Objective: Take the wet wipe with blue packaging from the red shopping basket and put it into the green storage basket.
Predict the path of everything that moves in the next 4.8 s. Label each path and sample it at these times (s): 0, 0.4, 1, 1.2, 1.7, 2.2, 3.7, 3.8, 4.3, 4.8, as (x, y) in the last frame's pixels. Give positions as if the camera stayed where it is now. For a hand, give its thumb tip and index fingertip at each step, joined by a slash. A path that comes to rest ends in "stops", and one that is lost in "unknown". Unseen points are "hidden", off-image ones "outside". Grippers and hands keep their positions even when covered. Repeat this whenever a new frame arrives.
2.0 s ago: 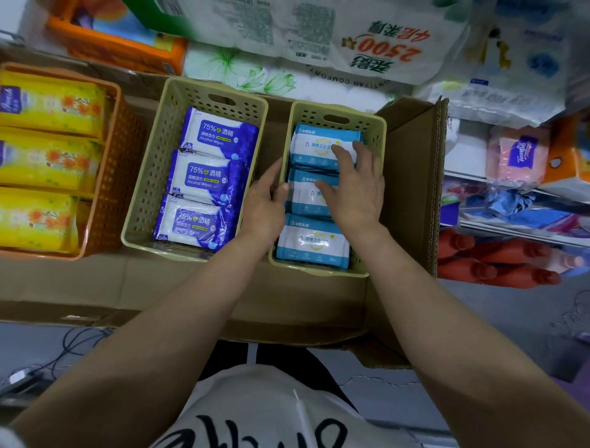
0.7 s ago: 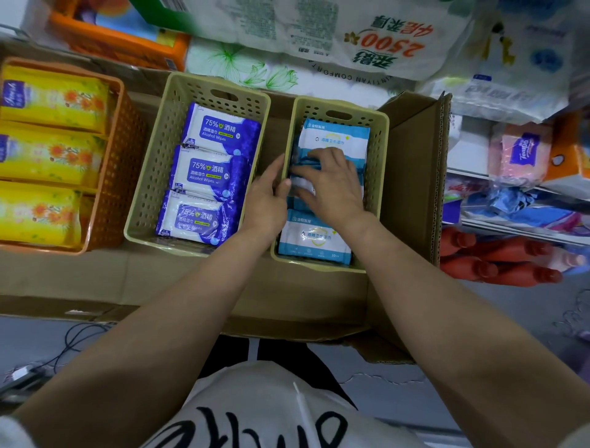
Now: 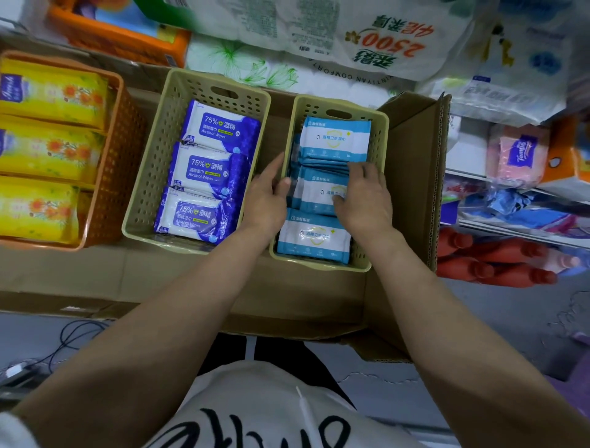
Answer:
left hand: (284, 178)/(280, 151) (282, 177)/(279, 150) (284, 178)/(281, 151) (283, 179)/(281, 152) (284, 177)/(281, 151) (284, 179)/(281, 152) (282, 183)/(278, 160) (280, 187)/(277, 165) (257, 199)/(255, 181) (177, 176)/(177, 161)
right hand: (338, 194)/(350, 164) (331, 194)/(347, 163) (322, 189)/(340, 162) (296, 193)/(297, 165) (321, 184)/(328, 161) (316, 166)/(315, 161) (322, 209)/(321, 166) (328, 209)/(323, 166) (309, 231)/(312, 201) (308, 205)/(309, 182)

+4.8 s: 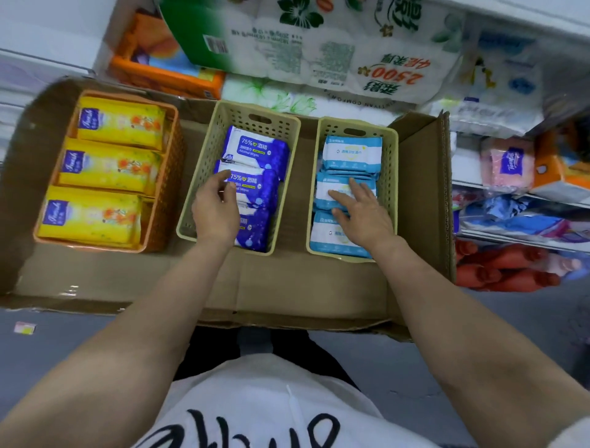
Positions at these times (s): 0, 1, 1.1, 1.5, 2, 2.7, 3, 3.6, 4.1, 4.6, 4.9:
left hand: (228, 184)/(226, 173) (199, 182)/(191, 160) (198, 182)/(192, 161) (195, 183)/(191, 162) (195, 183)/(191, 163) (195, 185)/(189, 162) (309, 186)/(308, 164) (340, 184)/(335, 183) (345, 177)/(338, 168) (299, 168)/(291, 148) (317, 187)/(321, 163)
right hand: (335, 208)/(333, 190) (336, 206)/(351, 190) (336, 207)/(348, 189) (321, 202)/(354, 184) (316, 198)/(361, 182) (317, 195)/(361, 182) (356, 183)/(370, 174) (365, 193)/(367, 180) (361, 194)/(365, 175) (352, 201)/(354, 183) (356, 196)/(363, 181)

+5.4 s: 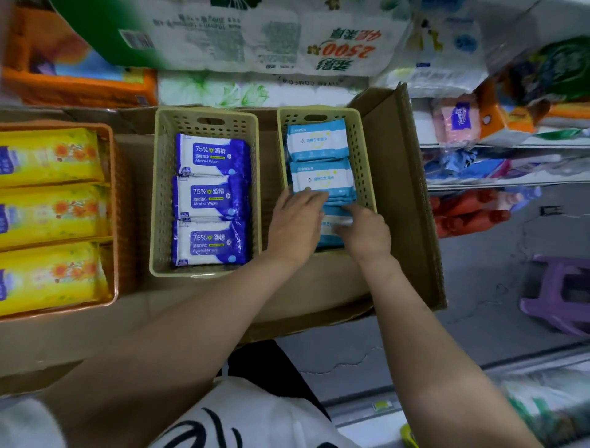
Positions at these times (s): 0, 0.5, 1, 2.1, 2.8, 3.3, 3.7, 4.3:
left hand: (318, 212)/(323, 188) (314, 234)/(315, 206) (309, 211)/(309, 185) (163, 219)/(156, 202) (163, 218)/(156, 201) (162, 218)/(154, 202) (152, 214)/(138, 195) outside
right hand: (336, 224)/(344, 205) (339, 228)/(344, 203) (333, 215)/(346, 192) (203, 196)/(202, 165) (201, 227)/(190, 193) (220, 245)/(197, 200) (206, 235)/(198, 190) (100, 196)/(117, 186)

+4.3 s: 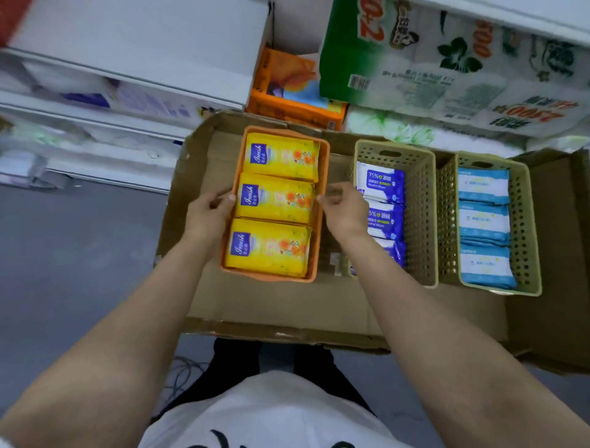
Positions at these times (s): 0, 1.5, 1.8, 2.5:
left hand: (232, 197)/(233, 188) (257, 222)/(241, 193) stops
right hand: (319, 194)/(327, 189) (287, 232)/(305, 197) (300, 226)/(321, 196) (350, 238)/(358, 216)

